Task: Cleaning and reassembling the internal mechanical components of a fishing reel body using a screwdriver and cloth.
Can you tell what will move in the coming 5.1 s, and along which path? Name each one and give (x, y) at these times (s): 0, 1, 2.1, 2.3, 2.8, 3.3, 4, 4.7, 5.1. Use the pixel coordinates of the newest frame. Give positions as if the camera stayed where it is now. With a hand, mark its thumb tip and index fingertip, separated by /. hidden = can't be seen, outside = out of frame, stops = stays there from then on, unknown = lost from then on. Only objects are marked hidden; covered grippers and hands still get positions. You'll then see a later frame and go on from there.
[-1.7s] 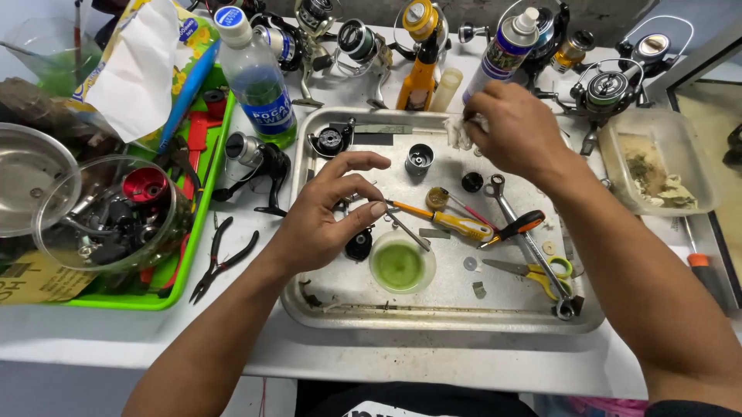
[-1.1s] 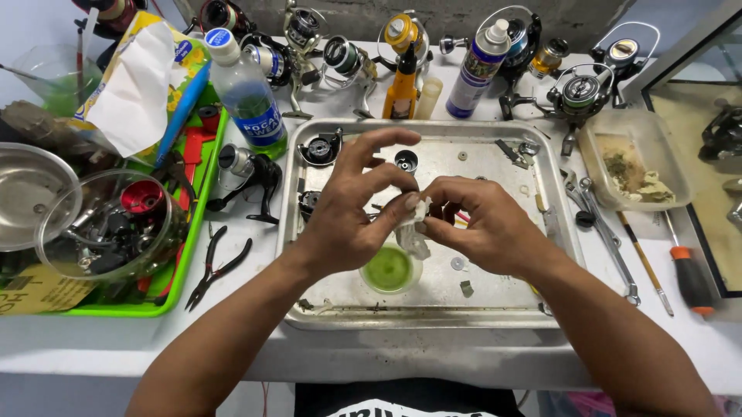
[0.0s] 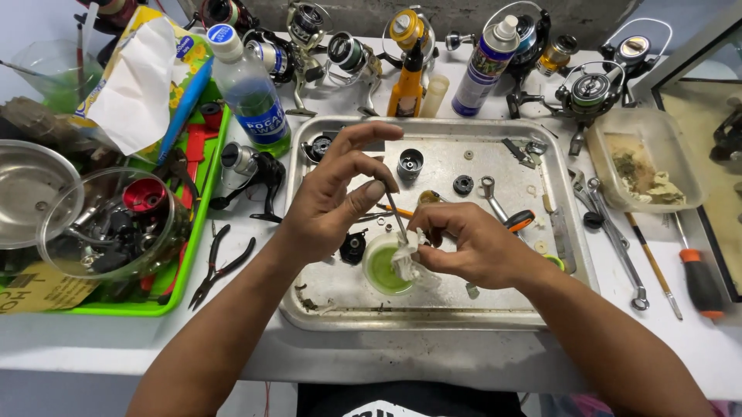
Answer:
thin metal reel shaft: (397, 217) hidden hidden hidden hidden (432, 214) (431, 212) (428, 213) (425, 214)
crumpled white cleaning cloth: (413, 259) (422, 228) (418, 230) (412, 235) (434, 213) (451, 201) (457, 189) (438, 204) (451, 189)
left hand: (381, 185)/(394, 188) (411, 208)/(420, 196) (397, 221)/(411, 207) (412, 230)/(408, 211) (419, 224)/(409, 204) (426, 231)/(425, 240) (422, 228)/(413, 249) (420, 224)/(410, 257) (422, 224)/(412, 242)
right hand: (412, 251)/(416, 250) (421, 222)/(417, 216) (430, 233)/(424, 222) (422, 232)/(408, 220) (440, 214)/(433, 202) (445, 197)/(444, 188) (452, 181)/(454, 175) (427, 205)/(426, 197) (441, 188)/(441, 177)

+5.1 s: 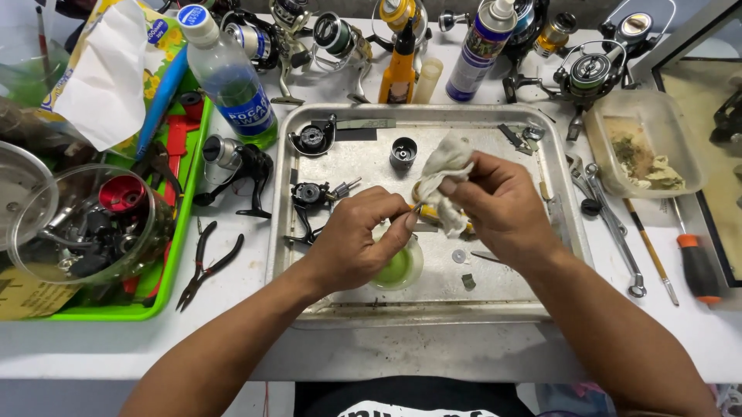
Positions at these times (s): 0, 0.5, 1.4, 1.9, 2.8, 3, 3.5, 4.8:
thin metal reel shaft: (420, 207) (422, 199) (427, 201) (419, 206) (419, 177) (423, 182) (432, 228) (428, 214)
crumpled white cleaning cloth: (446, 181) (445, 176) (456, 176) (440, 181) (512, 147) (504, 145) (497, 153) (502, 177)
left hand: (416, 218)/(406, 236) (414, 216)/(407, 231) (415, 219)/(412, 238) (416, 219)/(411, 233) (398, 205)/(395, 234) (400, 211)/(397, 241) (407, 253)/(383, 272) (398, 236)/(386, 257)
right hand: (436, 180)/(436, 168) (443, 175)/(440, 170) (454, 176)/(452, 168) (432, 181)/(431, 171) (507, 146)/(511, 141) (502, 153)/(508, 151) (510, 150)/(493, 139) (497, 161)/(503, 145)

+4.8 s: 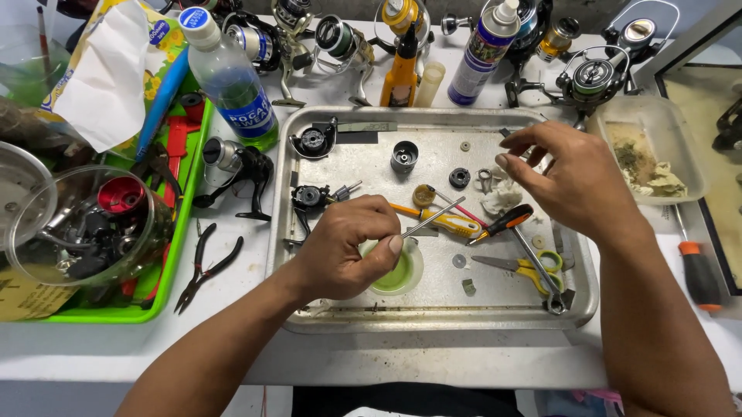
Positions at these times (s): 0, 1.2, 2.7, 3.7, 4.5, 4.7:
thin metal reel shaft: (430, 219) (435, 232) (449, 189) (444, 206) (444, 197) (450, 196)
crumpled white cleaning cloth: (506, 191) (506, 191) (429, 195) (465, 180) (443, 210) (438, 219)
left hand: (400, 241)/(387, 262) (413, 239)/(414, 240) (411, 212)/(427, 236) (424, 225)/(419, 268) (418, 221)/(420, 254) (422, 224)/(422, 254)
right hand: (499, 165)/(506, 150) (452, 229)/(446, 229) (424, 217)/(420, 200) (467, 182)/(458, 163) (458, 206)/(451, 165) (439, 224)/(430, 201)

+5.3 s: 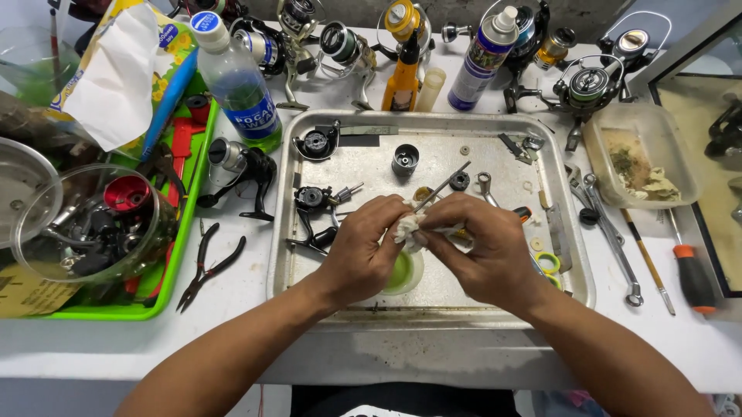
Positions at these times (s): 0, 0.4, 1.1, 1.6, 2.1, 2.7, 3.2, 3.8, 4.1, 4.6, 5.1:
thin metal reel shaft: (441, 188) (399, 147) (431, 200) (470, 156) (454, 148) (441, 165) stops
crumpled white cleaning cloth: (412, 229) (492, 147) hidden hidden hidden (512, 171) stops
black fishing reel body: (312, 202) (312, 202) (312, 202) (316, 195) (318, 191) (316, 173) (373, 184) (381, 220) (387, 232) (398, 229) (405, 231)
left hand: (408, 220)/(413, 235) (373, 181)/(392, 186) (404, 214)/(398, 213) (358, 168)/(351, 147) (313, 214)/(320, 185) (318, 197)/(327, 165) (395, 219)/(392, 182) (407, 240)/(405, 201) (413, 253)/(408, 210) (384, 229)/(414, 202) (387, 251)/(423, 201)
right hand: (420, 237)/(421, 225) (507, 140)/(519, 134) (456, 213)/(446, 188) (485, 165)/(487, 158) (470, 148)/(473, 142) (477, 127)/(479, 124) (419, 213)/(423, 185) (421, 217)/(417, 221) (431, 232)/(419, 224) (437, 211)/(428, 227) (444, 214)/(431, 226)

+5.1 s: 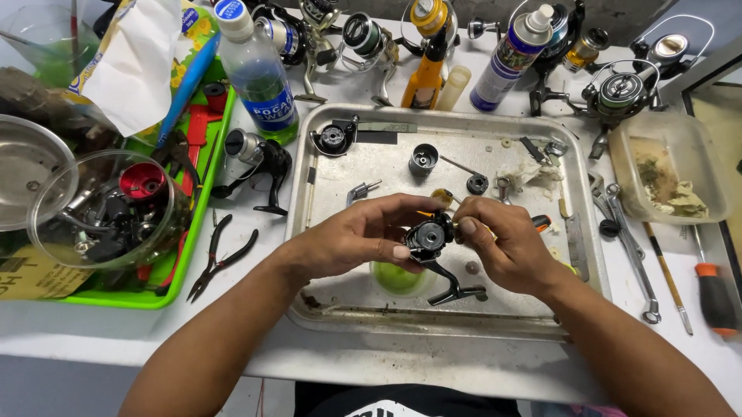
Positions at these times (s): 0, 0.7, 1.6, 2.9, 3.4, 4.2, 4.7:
black fishing reel body: (430, 239) (435, 226) (441, 231) (438, 229) (439, 229) (436, 220) (425, 202)
left hand: (407, 256)/(445, 206) (411, 227)/(442, 193) (419, 238)/(448, 203) (419, 234)/(448, 199) (418, 233)/(447, 200) (414, 225)/(441, 187) (405, 217)/(423, 168)
right hand: (466, 219)/(450, 231) (470, 223)/(465, 218) (477, 216)/(463, 234) (477, 218)/(464, 221) (478, 218)/(463, 223) (487, 211)/(475, 201) (456, 227)/(451, 233)

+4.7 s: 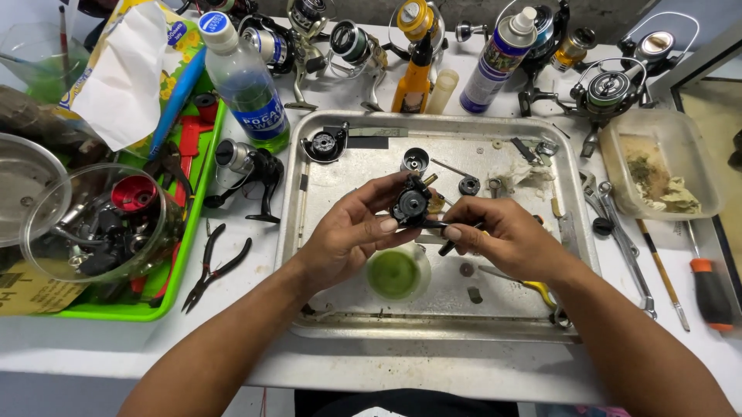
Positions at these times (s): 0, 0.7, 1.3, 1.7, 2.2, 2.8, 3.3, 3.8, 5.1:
black fishing reel body: (413, 206) (370, 196) (327, 163) (347, 184) (371, 224) (374, 224) (375, 224) (378, 224) (393, 237)
small pink-handled brush: hidden (468, 217) (464, 215) (484, 190) (509, 189) (474, 193) (475, 192) (489, 187) (500, 254)
left hand: (394, 221)/(411, 172) (380, 194)/(379, 171) (332, 162)/(340, 137) (345, 187)/(370, 160) (358, 228)/(403, 208) (364, 228)/(405, 206) (366, 229)/(409, 208) (373, 228)/(411, 208) (395, 237)/(428, 226)
right hand: (446, 230)/(442, 235) (473, 200)/(475, 189) (470, 220)/(476, 217) (482, 199)/(479, 186) (492, 199)/(481, 180) (455, 202)/(450, 191) (456, 200)/(448, 192) (468, 194)/(461, 184) (469, 256)/(460, 243)

